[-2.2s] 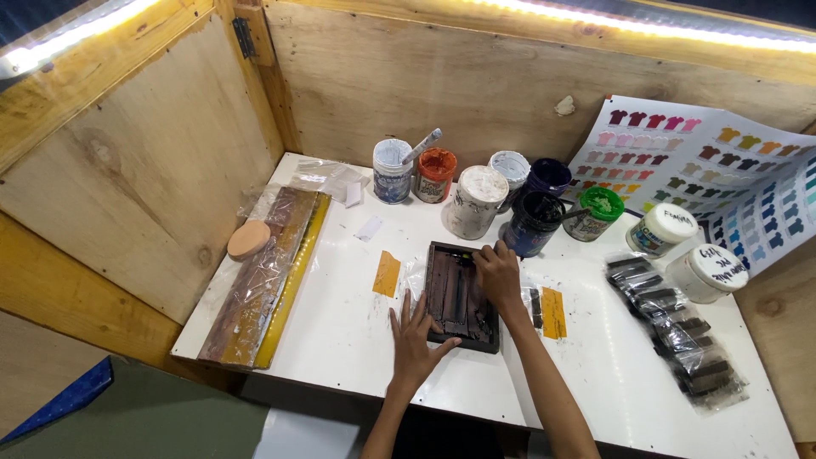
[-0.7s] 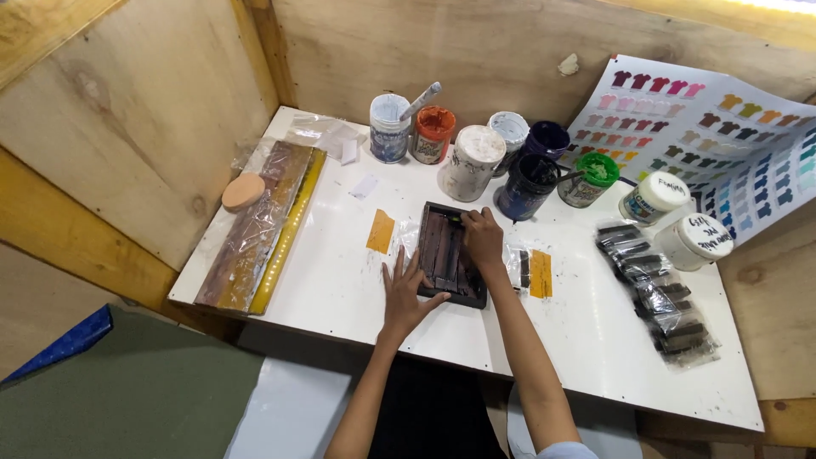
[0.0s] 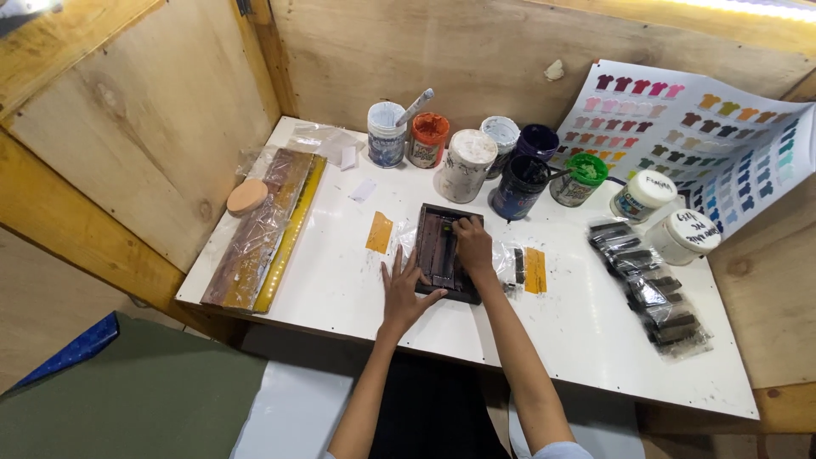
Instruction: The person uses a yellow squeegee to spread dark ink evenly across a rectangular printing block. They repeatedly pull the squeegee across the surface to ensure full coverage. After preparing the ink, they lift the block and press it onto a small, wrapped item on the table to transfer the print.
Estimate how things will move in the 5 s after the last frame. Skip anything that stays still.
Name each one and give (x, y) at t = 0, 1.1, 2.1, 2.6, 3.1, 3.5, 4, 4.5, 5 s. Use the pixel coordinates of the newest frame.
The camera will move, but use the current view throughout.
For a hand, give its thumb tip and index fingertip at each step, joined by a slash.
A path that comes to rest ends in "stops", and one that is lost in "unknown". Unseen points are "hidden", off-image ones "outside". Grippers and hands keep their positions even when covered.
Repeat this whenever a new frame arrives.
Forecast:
small yellow squeegee: (450, 229) (445, 236) (448, 240) (450, 235) (454, 235) (446, 237) (447, 238) (443, 256) (441, 268)
left hand: (448, 290)/(430, 287) (333, 372)/(331, 373) unknown
right hand: (456, 231)/(454, 227) (461, 242)/(449, 231) (466, 250)/(453, 242) (468, 244)/(456, 237) (469, 241)/(458, 237) (467, 243)/(452, 235) (460, 242)/(452, 238) (456, 259)/(448, 253) (457, 273)/(448, 267)

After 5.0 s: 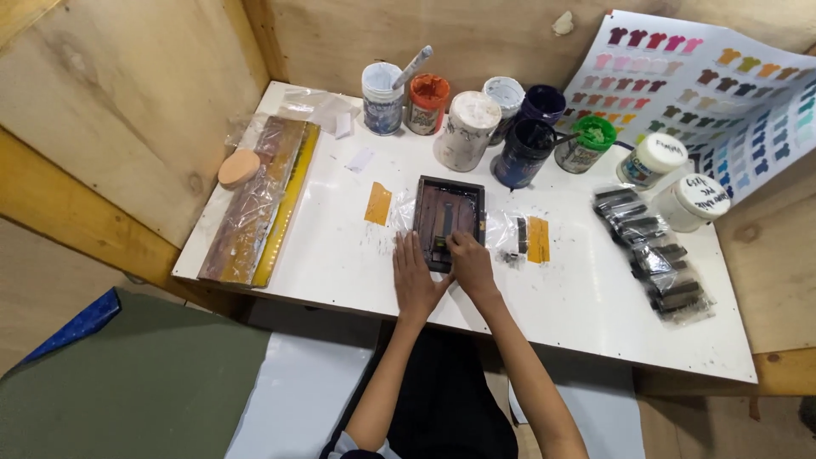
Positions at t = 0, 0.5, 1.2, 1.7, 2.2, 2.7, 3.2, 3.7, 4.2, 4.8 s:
small yellow squeegee: (442, 242) (447, 241) (446, 245) (448, 242) (447, 233) (449, 216) (450, 200) (450, 195) (455, 184) (453, 190)
right hand: (458, 248)/(449, 242) (458, 239)/(455, 237) (454, 242)/(455, 237) (454, 245)/(458, 233) (449, 238)/(456, 228) (445, 223)/(456, 215) (447, 204)/(456, 197) (455, 196)/(458, 192) (462, 186)/(461, 184) (467, 196)/(460, 196)

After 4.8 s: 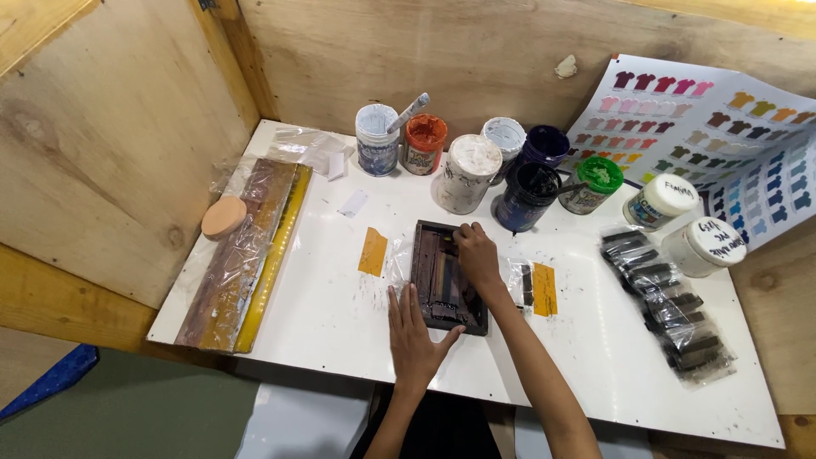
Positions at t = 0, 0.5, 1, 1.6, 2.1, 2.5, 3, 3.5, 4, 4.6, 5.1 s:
dark rectangular printing screen frame: (449, 277) (449, 277) (449, 277) (449, 277) (449, 277) (449, 277) (449, 277) (451, 279) (432, 271) (310, 279) (308, 285)
small yellow squeegee: (451, 237) (449, 249) (446, 270) (444, 297) (449, 274) (452, 237) (308, 228) stops
left hand: (464, 326)/(411, 285) (464, 326)/(411, 285) (465, 328)/(412, 286) (461, 328)/(411, 286) (465, 330)/(410, 287) (461, 328)/(412, 288) (458, 328)/(430, 307) (452, 328)/(430, 323) (433, 324)/(394, 298) (325, 338)/(307, 341) (321, 345)/(303, 346)
right hand: (467, 241)/(459, 241) (463, 253)/(455, 246) (464, 275)/(452, 263) (463, 301)/(451, 289) (468, 274)/(459, 265) (463, 233)/(460, 227) (484, 243)/(490, 219) (554, 257)/(564, 236) (551, 256)/(563, 237) (529, 260)/(538, 238) (395, 289)/(392, 260)

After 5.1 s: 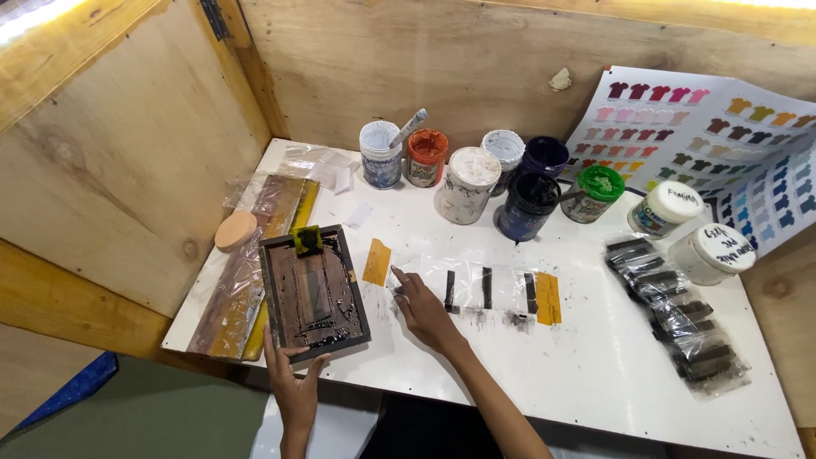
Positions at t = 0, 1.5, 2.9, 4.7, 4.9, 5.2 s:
dark rectangular printing screen frame: (314, 293) (317, 286) (317, 286) (408, 284) stops
left hand: (325, 352)/(307, 353) (395, 284)/(383, 262) (383, 275)/(366, 258) (394, 335)/(370, 304) (393, 334)/(375, 318) (391, 337)/(372, 314)
right hand: (397, 297)/(394, 269) (392, 232)/(389, 216) (451, 215)/(453, 191) unknown

